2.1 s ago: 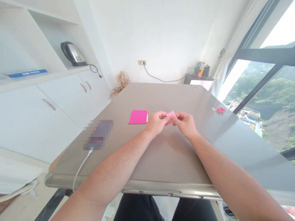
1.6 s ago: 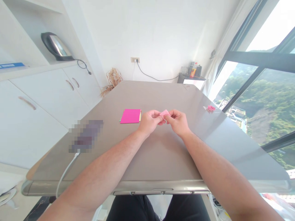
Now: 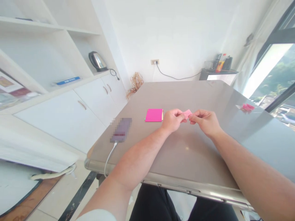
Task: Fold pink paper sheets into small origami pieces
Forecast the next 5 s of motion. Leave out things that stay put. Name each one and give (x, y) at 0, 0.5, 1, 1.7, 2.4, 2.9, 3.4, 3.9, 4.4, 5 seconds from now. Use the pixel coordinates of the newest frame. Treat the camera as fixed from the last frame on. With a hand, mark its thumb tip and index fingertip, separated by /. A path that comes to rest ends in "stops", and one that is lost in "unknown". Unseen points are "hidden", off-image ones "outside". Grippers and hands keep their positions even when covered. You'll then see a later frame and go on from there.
right hand: (188, 116)/(191, 119) (189, 114)/(192, 117) (189, 114)/(188, 116) (189, 116)/(188, 117) (189, 117)/(187, 118) (188, 115)/(187, 113) (188, 115)/(188, 115) (187, 115)/(189, 116) (190, 115)/(188, 115) (190, 117)/(188, 117)

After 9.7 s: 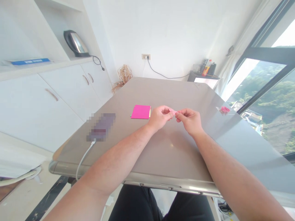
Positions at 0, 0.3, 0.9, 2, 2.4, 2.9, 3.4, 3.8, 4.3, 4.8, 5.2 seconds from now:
right hand: (176, 113)/(177, 116) (175, 114)/(177, 117) (176, 115)/(178, 118) (176, 115)/(178, 120) (173, 116)/(176, 122) (174, 117)/(176, 122) (176, 117)/(178, 122) (174, 116)/(174, 118) (172, 117)/(171, 118) (173, 116)/(174, 115) (173, 115)/(174, 115)

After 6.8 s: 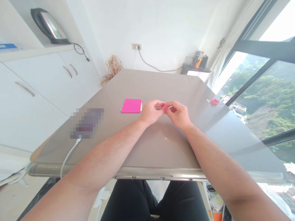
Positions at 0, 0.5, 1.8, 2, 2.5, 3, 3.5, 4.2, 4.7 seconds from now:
left hand: (169, 109)/(166, 106) (169, 110)/(165, 105) (166, 110)/(164, 104) (167, 109)/(165, 103) (169, 110)/(166, 108) (169, 111)/(165, 110) (169, 109)/(165, 112) (168, 110)/(163, 113) (166, 108)/(164, 108)

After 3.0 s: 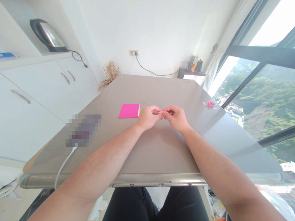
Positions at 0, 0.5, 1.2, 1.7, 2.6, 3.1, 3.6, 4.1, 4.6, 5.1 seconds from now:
left hand: (166, 115)/(163, 115) (166, 113)/(163, 116) (165, 114)/(161, 117) (164, 112)/(161, 113) (163, 112)/(160, 109) (165, 112)/(162, 114) (165, 112)/(161, 114) (164, 112)/(160, 114) (164, 110)/(161, 115) (163, 113)/(160, 118)
right hand: (163, 113)/(164, 114) (163, 112)/(165, 114) (161, 113)/(164, 115) (162, 114)/(164, 115) (161, 113)/(164, 115) (161, 111)/(164, 113) (163, 112)/(165, 113) (163, 112)/(164, 113) (164, 110)/(165, 107) (164, 113)/(165, 116)

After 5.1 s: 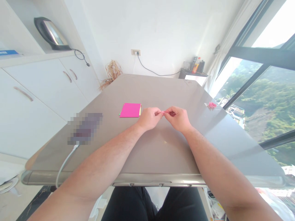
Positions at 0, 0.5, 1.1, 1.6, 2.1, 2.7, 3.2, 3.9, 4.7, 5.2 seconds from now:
left hand: (165, 113)/(161, 118) (164, 115)/(163, 119) (162, 117)/(164, 121) (161, 116)/(162, 122) (161, 115)/(163, 119) (164, 112)/(161, 118) (164, 109)/(162, 115) (165, 107)/(163, 113) (165, 108)/(166, 112) (166, 113)/(166, 114)

